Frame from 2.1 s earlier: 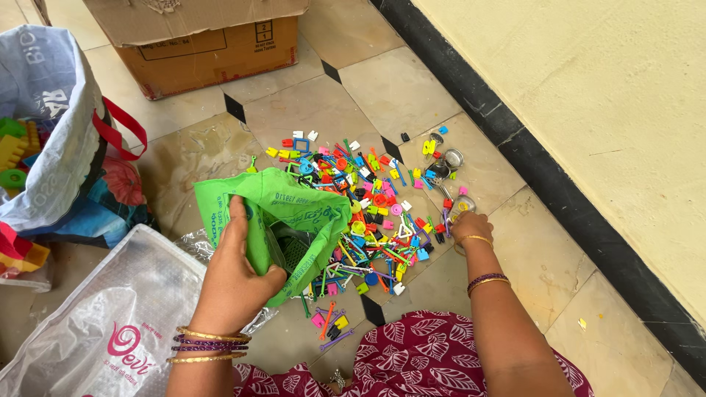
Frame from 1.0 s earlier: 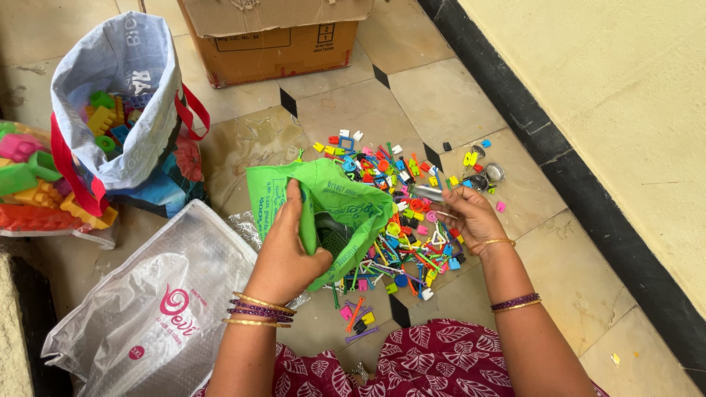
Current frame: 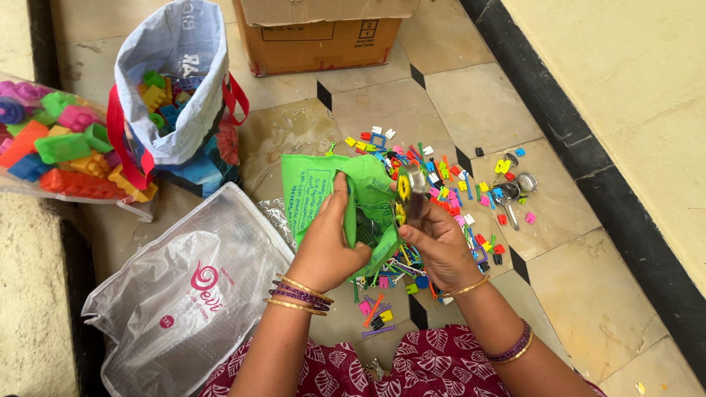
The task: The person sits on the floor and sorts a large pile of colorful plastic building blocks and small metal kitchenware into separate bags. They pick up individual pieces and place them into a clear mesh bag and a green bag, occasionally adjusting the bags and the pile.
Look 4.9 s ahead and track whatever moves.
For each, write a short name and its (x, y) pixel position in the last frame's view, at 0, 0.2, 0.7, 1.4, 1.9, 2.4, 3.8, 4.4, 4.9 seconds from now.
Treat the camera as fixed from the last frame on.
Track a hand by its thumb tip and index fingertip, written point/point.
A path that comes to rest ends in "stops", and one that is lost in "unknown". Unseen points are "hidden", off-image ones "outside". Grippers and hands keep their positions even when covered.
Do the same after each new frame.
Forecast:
steel toy stove with yellow burners: (410, 195) (416, 205) (424, 203) (422, 213) (414, 212) (408, 217) (422, 222) (412, 218) (381, 230)
left hand: (363, 247)/(336, 172) (363, 245)/(335, 171) (369, 249)/(345, 174) (369, 248)/(346, 175) (407, 252)/(368, 183) (389, 248)/(391, 197) (357, 232)/(358, 179) (355, 231)/(351, 175) (360, 238)/(360, 183)
right hand: (405, 229)/(402, 204) (399, 238)/(404, 206) (410, 235)/(415, 199) (406, 247)/(412, 193) (396, 252)/(402, 203) (393, 254)/(400, 199) (393, 247)/(416, 207) (390, 248)/(403, 204) (372, 267)/(371, 220)

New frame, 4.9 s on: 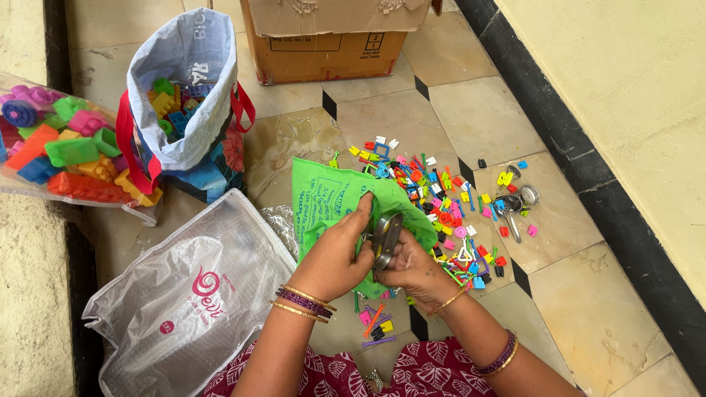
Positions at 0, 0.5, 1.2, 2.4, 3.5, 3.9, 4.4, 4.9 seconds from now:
green cloth bag: (355, 214) (365, 221) (372, 224) (362, 224) (370, 222) (369, 225) (357, 225) (360, 224)
steel toy stove with yellow burners: (387, 240) (370, 253) (377, 252) (375, 260) (375, 251) (375, 258) stops
small steel spoon: (512, 226) (512, 226) (504, 231) (399, 246) hidden hidden hidden hidden
small steel toy cups: (510, 203) (510, 203) (510, 203) (510, 203) (504, 226) (486, 223) (429, 231) hidden
left hand: (367, 247)/(368, 193) (351, 246)/(350, 186) (354, 248)/(345, 191) (357, 247)/(349, 190) (356, 247)/(353, 187) (359, 249)/(358, 192) (359, 252)/(354, 190) (353, 249)/(342, 189)
right hand: (377, 277)/(377, 230) (419, 239)/(423, 228) (496, 247)/(500, 243) (426, 249)/(418, 238) (488, 232)/(508, 227) (476, 230)/(495, 224) (437, 258)/(456, 238) (412, 230)/(407, 218)

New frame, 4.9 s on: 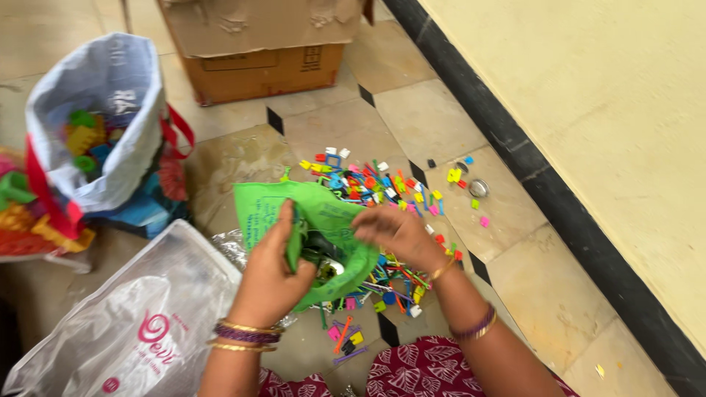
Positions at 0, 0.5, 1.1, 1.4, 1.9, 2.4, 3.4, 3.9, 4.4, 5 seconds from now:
green cloth bag: (309, 237) (325, 232) (324, 224) (330, 227) (334, 231) (296, 253) (206, 264) (182, 259) outside outside
steel toy stove with yellow burners: (327, 268) (337, 265) (334, 254) (337, 257) (353, 275) hidden hidden hidden hidden hidden
small steel bowl: (479, 189) (480, 188) (462, 196) (449, 201) (416, 215) hidden hidden hidden hidden hidden
small steel lid: (461, 168) (461, 168) (458, 168) (456, 163) (437, 205) hidden hidden hidden hidden hidden
left hand: (304, 264)/(286, 204) (306, 257)/(284, 203) (299, 252)/(274, 206) (304, 255)/(279, 208) (344, 279)/(313, 197) (295, 282)/(255, 206) (234, 273)/(190, 201) (182, 251)/(147, 209) outside outside
right hand: (363, 235)/(358, 223) (466, 204)/(468, 189) (455, 176)/(469, 183) (455, 175)/(460, 178) (438, 224)/(433, 215) (345, 258)/(352, 230) (273, 312)/(221, 207) (214, 235)/(208, 204) outside (43, 260)/(7, 214)

